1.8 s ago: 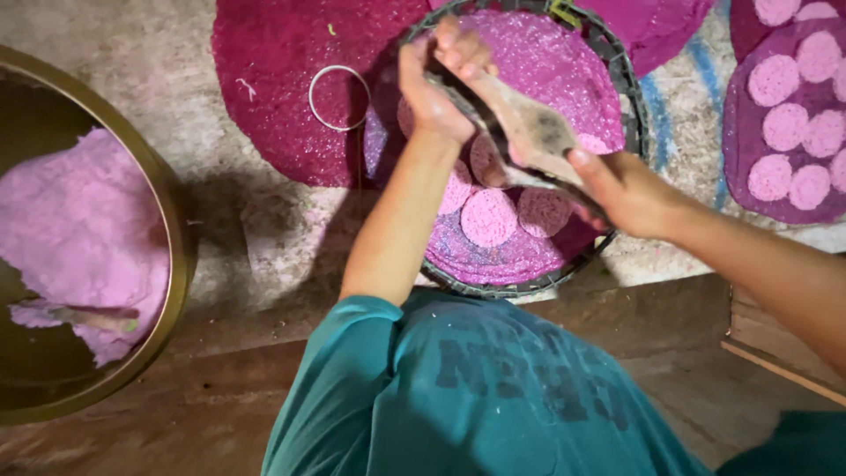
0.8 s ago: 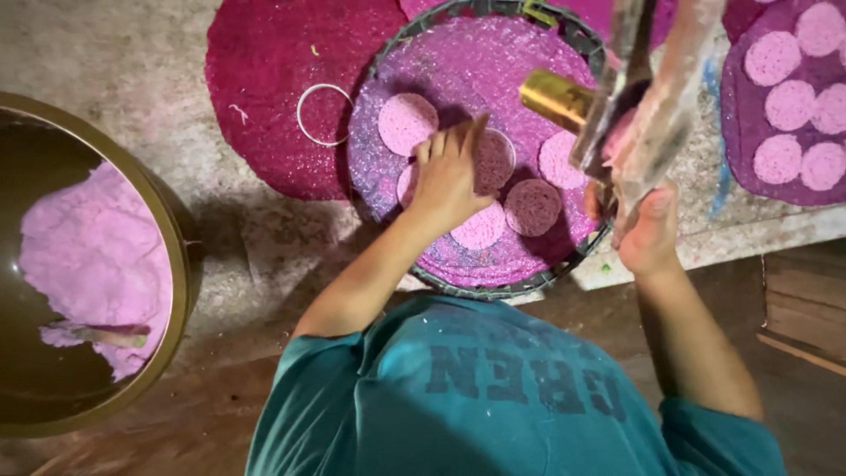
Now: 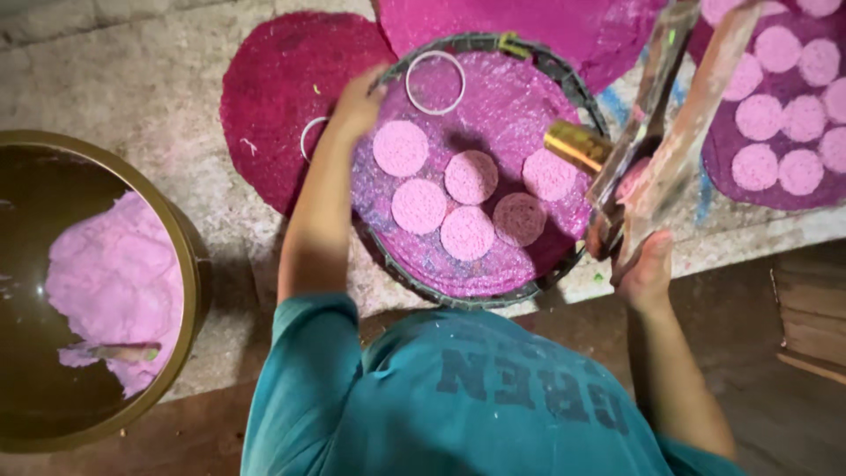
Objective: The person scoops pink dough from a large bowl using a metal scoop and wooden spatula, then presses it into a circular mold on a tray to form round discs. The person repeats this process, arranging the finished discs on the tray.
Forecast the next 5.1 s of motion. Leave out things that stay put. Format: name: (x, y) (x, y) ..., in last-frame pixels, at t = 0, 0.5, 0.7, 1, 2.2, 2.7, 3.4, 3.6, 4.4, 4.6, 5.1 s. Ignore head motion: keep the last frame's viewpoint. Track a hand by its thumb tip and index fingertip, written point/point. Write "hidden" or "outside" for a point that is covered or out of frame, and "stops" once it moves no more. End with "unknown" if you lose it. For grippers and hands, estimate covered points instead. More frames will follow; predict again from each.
wooden dough press with brass nozzle: (641, 165) (614, 160) (609, 165) (584, 162) (434, 134) (467, 117) outside outside outside outside outside
white ring mold: (435, 82) (394, 160) (401, 163) (417, 174) (419, 166) stops
round black basket tray: (478, 169) (489, 170) (489, 167) (485, 154) stops
wooden spatula: (116, 352) (116, 352) (116, 352) (116, 352) (116, 352) (116, 352) (116, 352) (116, 352) (40, 366) (43, 372) (50, 387)
lump of pink dough: (116, 284) (116, 284) (116, 284) (116, 284) (116, 284) (116, 284) (116, 284) (116, 284) (99, 299) (117, 310) (72, 311)
left hand: (393, 88)/(383, 56) (376, 154)/(364, 144) (378, 150)/(371, 146) (395, 156)/(385, 149) (340, 79)/(360, 91) (394, 175)/(371, 135) outside/(276, 473) outside/(130, 475) outside outside outside
right hand: (673, 241)/(605, 220) (642, 227)/(584, 213) (638, 231)/(581, 214) (614, 223)/(562, 216) (475, 144)/(498, 154) (494, 164)/(496, 153) outside outside (40, 373)/(48, 361) outside/(16, 339) (49, 403)/(53, 390)

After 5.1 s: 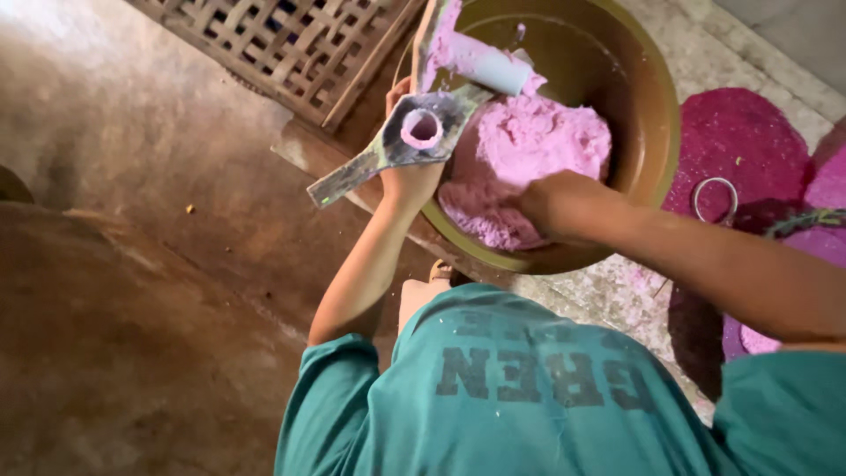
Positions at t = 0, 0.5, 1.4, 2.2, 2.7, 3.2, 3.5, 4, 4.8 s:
wooden dough press with brass nozzle: (423, 122) (506, 158) (496, 141) (471, 102) (487, 82) (489, 39) (826, 284) outside outside
wooden spatula: (496, 201) (608, 156) (583, 178) (535, 88) (536, 87) (495, 188) (513, 227) stops
lump of pink dough: (529, 161) (527, 180) stops
left hand: (458, 119)/(438, 93) (524, 166)/(522, 104) (521, 160)/(521, 135) (492, 100)/(472, 61) (504, 110)/(503, 61) (510, 88)/(519, 50) (718, 303)/(743, 283) outside outside
right hand: (533, 221)/(514, 209) (669, 175)/(644, 165) (692, 214)/(685, 196) (632, 170)/(610, 107) (577, 159)/(574, 132) (575, 226)/(561, 183) outside outside outside

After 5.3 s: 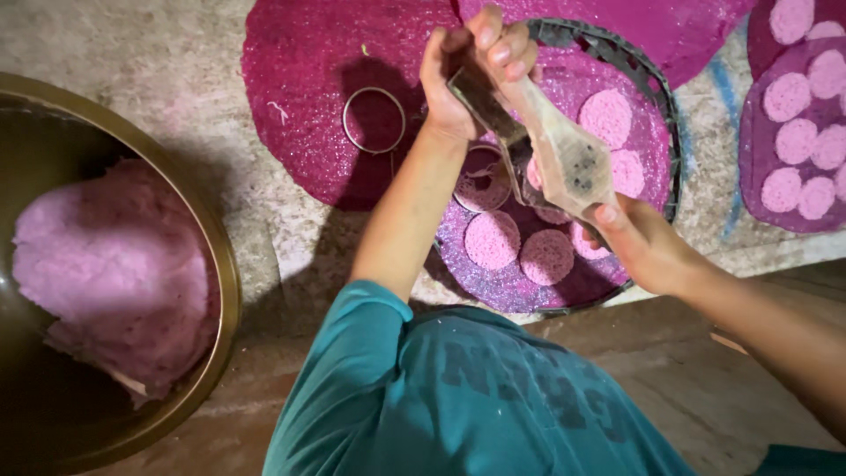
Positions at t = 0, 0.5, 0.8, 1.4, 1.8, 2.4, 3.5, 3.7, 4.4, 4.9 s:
wooden dough press with brass nozzle: (549, 156) (520, 155) (546, 144) (575, 152) (701, 216) (707, 225) (561, 103) (542, 93) (559, 93) (691, 129)
white ring mold: (480, 178) (480, 178) (480, 178) (480, 178) (495, 185) (528, 133) (530, 141) stops
left hand: (438, 29)/(481, 48) (410, 17)/(446, 42) (432, 16)/(467, 36) (483, 90)/(508, 62) (480, 220)/(512, 133) (521, 168)/(545, 76) (471, 0)/(490, 30) outside/(471, 11) outside/(492, 14) (509, 182)/(532, 89)
right hand: (604, 207)/(574, 216) (571, 203)/(544, 218) (590, 189)/(573, 219) (631, 230)/(576, 197) (738, 294)/(664, 241) (731, 306)/(676, 251) (610, 132)/(612, 158) (588, 127)/(590, 144) (604, 122)/(606, 152) (747, 206)/(671, 192)

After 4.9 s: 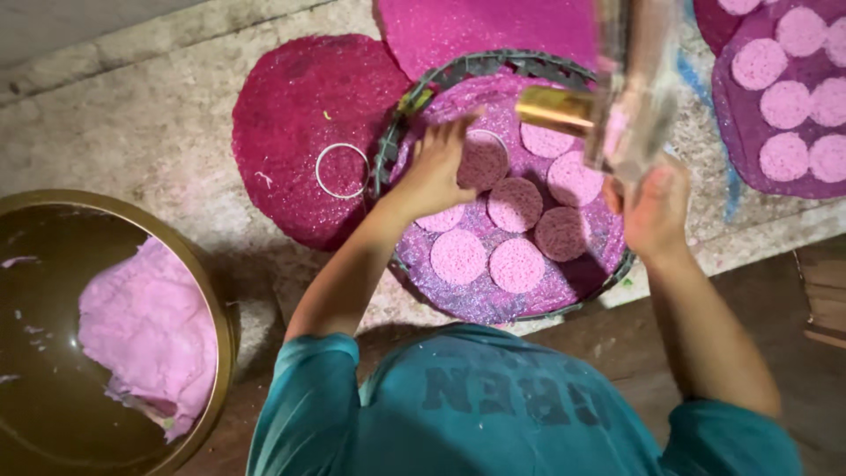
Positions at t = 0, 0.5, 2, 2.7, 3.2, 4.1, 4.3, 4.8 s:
wooden dough press with brass nozzle: (628, 119) (747, 157) (625, 181) (625, 181) (621, 179) (615, 173) (614, 165) (716, 180)
white ring mold: (481, 160) (389, 138) hidden hidden (345, 273) (345, 273) (345, 273) (332, 295)
round black basket tray: (509, 188) (509, 188) (493, 230) (555, 211) (555, 211) (498, 189) (476, 199) (476, 199)
purple mesh sheet with dough discs: (509, 200) (509, 200) (477, 211) (479, 194) (623, 142) (743, 180) stops
left hand: (475, 195)/(477, 110) (402, 177)/(382, 116) (391, 154)/(385, 149) (400, 169)/(393, 165) (600, 91)/(594, 84) (430, 185)/(423, 175) (352, 283)/(343, 273) (314, 304)/(309, 302)
right hand: (666, 178)/(614, 179) (744, 219)/(707, 225) (585, 206)/(593, 191) (592, 158)/(594, 150) (845, 139)/outside (641, 205)/(661, 164) (621, 201)/(630, 164) (683, 232)/(703, 207)

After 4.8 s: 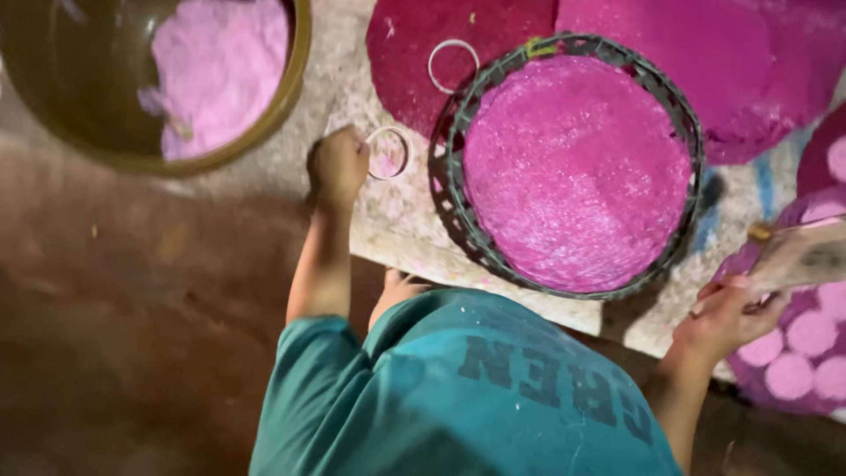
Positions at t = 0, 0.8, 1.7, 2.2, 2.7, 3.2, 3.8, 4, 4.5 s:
wooden dough press with brass nozzle: (800, 258) (361, 302) (320, 193) (132, 144) (134, 148) (110, 149) (42, 137) outside (5, 83)
white ring mold: (385, 152) (492, 167) stops
wooden spatula: (157, 101) (157, 101) (157, 101) (157, 101) (157, 101) (157, 101) (203, 125) (218, 132) (232, 99)
lump of pink dough: (218, 69) (218, 69) (218, 69) (218, 69) (218, 69) (218, 69) (218, 69) (193, 59) (158, 78)
left hand: (368, 145)/(364, 141) (392, 287)/(425, 280) (239, 232)/(275, 215) (111, 179)/(97, 155) (108, 166)/(107, 161) (94, 179)/(87, 156) (16, 126)/(12, 120) outside outside
right hand: (739, 279)/(772, 270) (408, 341)/(440, 273) (451, 129)/(441, 123) outside outside outside outside (79, 87)/(83, 66) (155, 74)/(140, 72)

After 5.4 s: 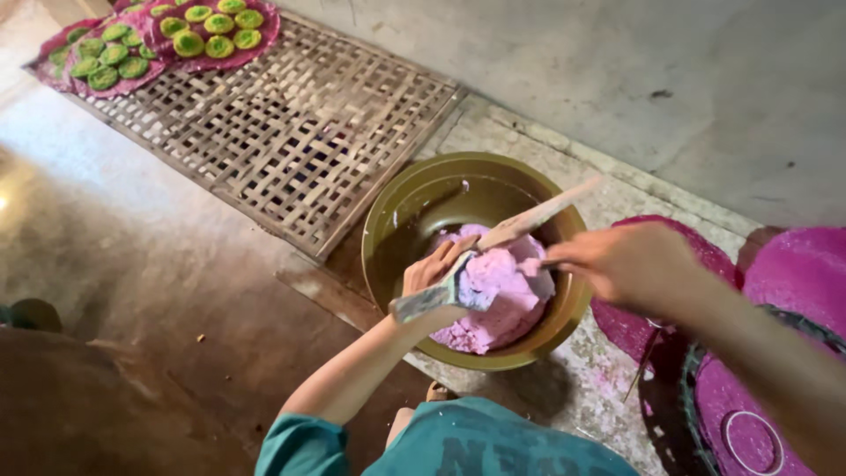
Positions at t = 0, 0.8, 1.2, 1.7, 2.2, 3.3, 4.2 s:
wooden dough press with brass nozzle: (463, 275) (457, 258) (461, 260) (456, 244) (438, 216) (551, 252) outside
wooden spatula: (542, 266) (501, 276) (505, 258) (500, 241) (491, 215) (444, 259) (444, 259)
left hand: (481, 288)/(474, 243) (481, 280)/(459, 228) (488, 269)/(482, 224) (473, 252)/(467, 207) (451, 220)/(445, 199) (541, 285)/(549, 272) outside
right hand: (571, 279)/(556, 267) (551, 303)/(537, 281) (525, 298)/(522, 281) (546, 283)/(538, 266) (560, 273)/(537, 229) (632, 301)/(631, 241) outside

